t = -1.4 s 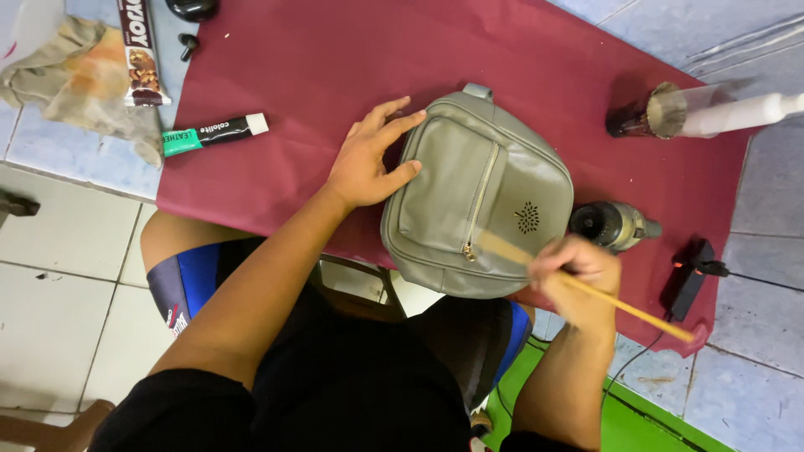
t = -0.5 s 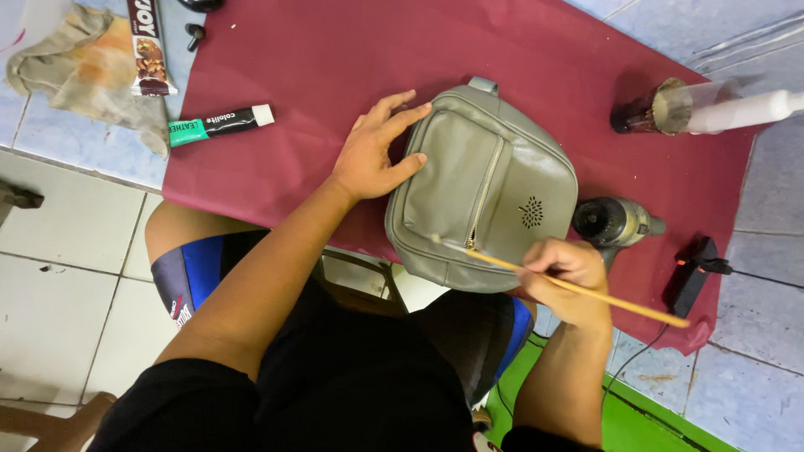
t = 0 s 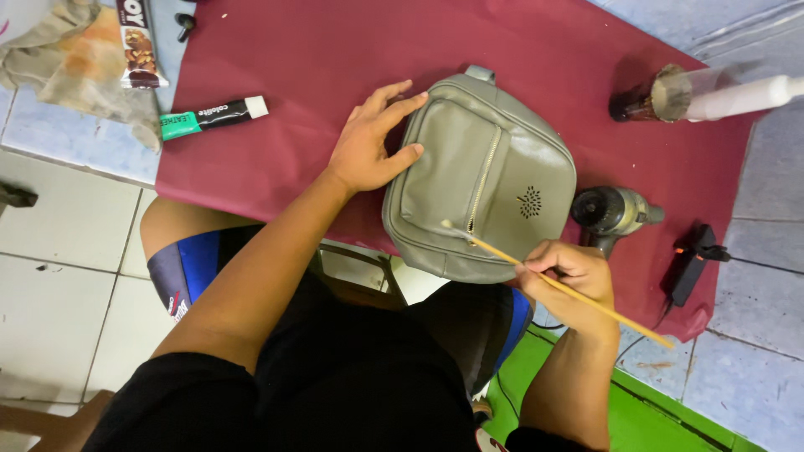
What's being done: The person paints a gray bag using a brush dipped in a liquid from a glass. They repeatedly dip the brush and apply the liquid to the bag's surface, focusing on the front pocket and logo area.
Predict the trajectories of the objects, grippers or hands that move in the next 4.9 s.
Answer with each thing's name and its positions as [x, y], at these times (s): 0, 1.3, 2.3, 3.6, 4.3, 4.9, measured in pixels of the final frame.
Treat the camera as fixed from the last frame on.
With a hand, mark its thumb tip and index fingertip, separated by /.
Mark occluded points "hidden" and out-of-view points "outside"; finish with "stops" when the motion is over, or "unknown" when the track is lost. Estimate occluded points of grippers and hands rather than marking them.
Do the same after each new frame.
long wooden paintbrush: [557, 284] [533, 210] [713, 234] [705, 140] [597, 233] [563, 207]
right hand: [517, 268]/[530, 277] [504, 196]/[510, 200] [692, 203]/[706, 221] [703, 126]/[706, 127] [568, 202]/[572, 207] [506, 187]/[511, 184]

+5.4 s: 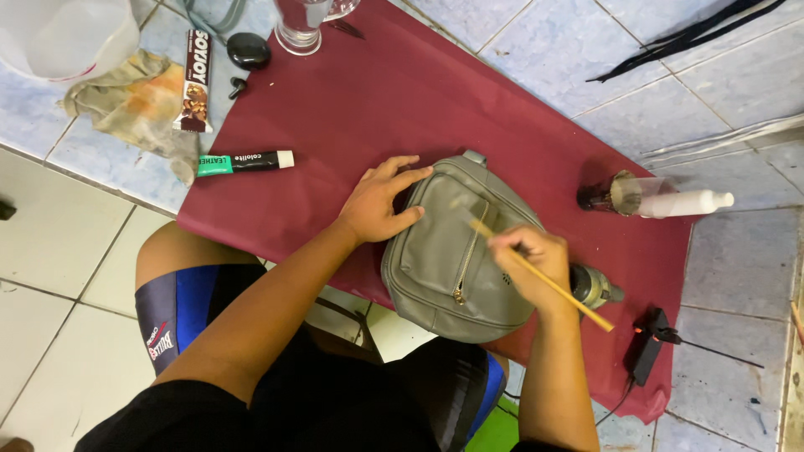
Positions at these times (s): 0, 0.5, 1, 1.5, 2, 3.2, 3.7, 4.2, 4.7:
long wooden paintbrush: [533, 269] [538, 273] [508, 272] [509, 264] [518, 255] [525, 258] [521, 267] [538, 267] [522, 281]
left hand: [420, 211]/[432, 172] [419, 209]/[432, 170] [420, 211]/[431, 170] [421, 211]/[431, 171] [422, 210]/[432, 170] [408, 182]/[432, 173] [409, 184]/[433, 172] [409, 185]/[433, 172] [423, 210]/[434, 172]
right hand: [493, 244]/[493, 246] [491, 251]/[497, 252] [473, 243]/[476, 246] [481, 233]/[482, 236] [487, 226]/[490, 227] [476, 240]/[479, 241] [473, 244]/[478, 247] [488, 242]/[493, 247] [472, 268]/[481, 271]

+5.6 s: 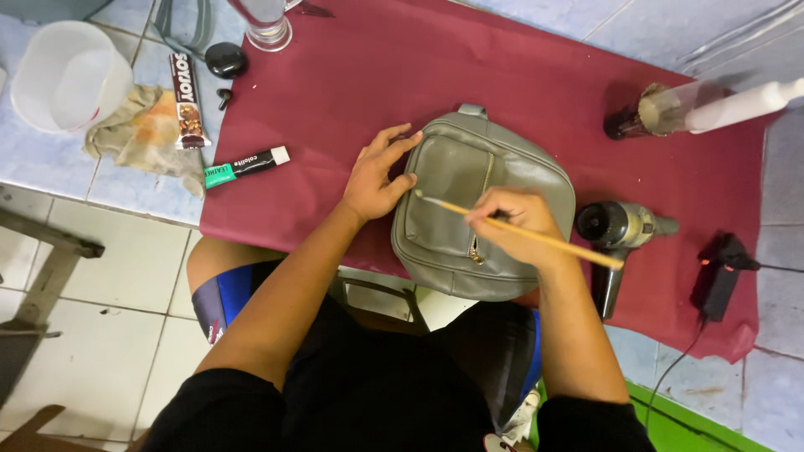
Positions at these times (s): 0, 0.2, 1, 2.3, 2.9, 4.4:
long wooden paintbrush: [519, 231] [527, 230] [552, 233] [545, 284] [794, 250] [743, 253]
left hand: [412, 178]/[421, 136] [412, 178]/[421, 137] [412, 180]/[419, 138] [411, 181]/[407, 126] [413, 180]/[407, 124] [411, 182]/[406, 130]
right hand: [468, 221]/[474, 224] [474, 219]/[481, 221] [495, 230]/[497, 229] [479, 273]/[485, 275] [778, 200]/[788, 206] [738, 205]/[738, 198]

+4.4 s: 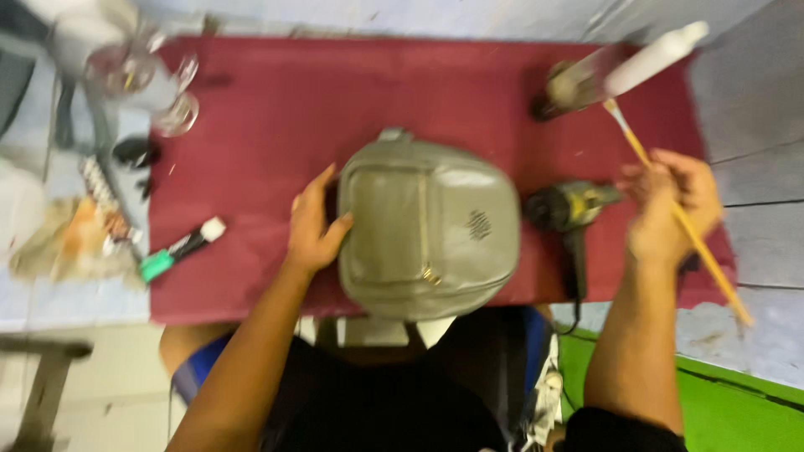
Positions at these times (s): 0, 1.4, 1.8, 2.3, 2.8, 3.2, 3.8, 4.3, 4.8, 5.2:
long wooden paintbrush: [677, 211] [508, 317] [518, 310] [542, 288] [530, 335] [512, 359] [462, 330] [465, 271] [448, 242] [454, 262]
right hand: [659, 165]/[658, 158] [445, 294]/[442, 298] [452, 284]/[453, 285] [486, 273]/[500, 285] [462, 294]/[472, 308] [453, 310]/[465, 323] [397, 295]/[406, 303] [393, 253]/[407, 270] [379, 235]/[393, 252] [383, 259]/[402, 274]

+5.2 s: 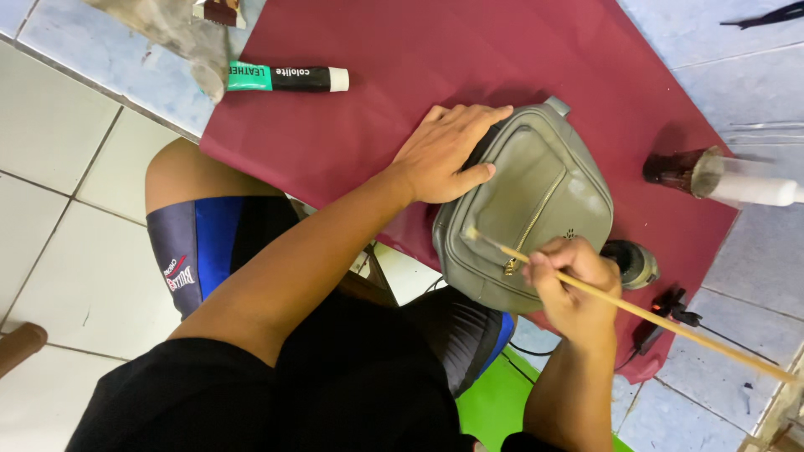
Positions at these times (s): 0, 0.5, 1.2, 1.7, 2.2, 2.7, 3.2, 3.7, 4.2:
long wooden paintbrush: [629, 306] [638, 292] [620, 244] [630, 215] [633, 216] [711, 149] [676, 233] [663, 268] [636, 255]
left hand: [489, 169]/[511, 112] [490, 159]/[508, 112] [481, 152]/[506, 108] [481, 153]/[508, 108] [484, 152]/[508, 106] [485, 152]/[507, 107] [483, 156]/[506, 109] stops
right hand: [532, 250]/[543, 275] [560, 252]/[565, 271] [551, 201]/[558, 219] [572, 166]/[575, 180] [575, 162]/[578, 179] [613, 116]/[615, 138] [611, 177]/[608, 196] [589, 230]/[588, 245] [564, 233]/[569, 248]

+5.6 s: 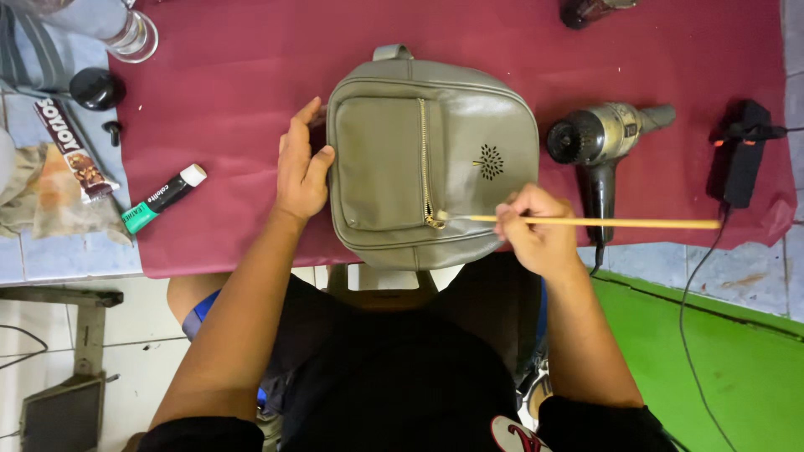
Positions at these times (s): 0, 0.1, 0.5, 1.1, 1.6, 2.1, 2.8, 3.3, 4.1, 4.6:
long wooden paintbrush: [580, 221] [572, 226] [623, 217] outside outside [656, 18] [652, 25] [763, 118] [566, 132] [578, 126]
right hand: [496, 207]/[503, 224] [501, 198]/[507, 215] [538, 196]/[541, 204] outside outside outside outside [734, 58]/[729, 57] [497, 111]/[496, 116] [501, 146]/[494, 151]

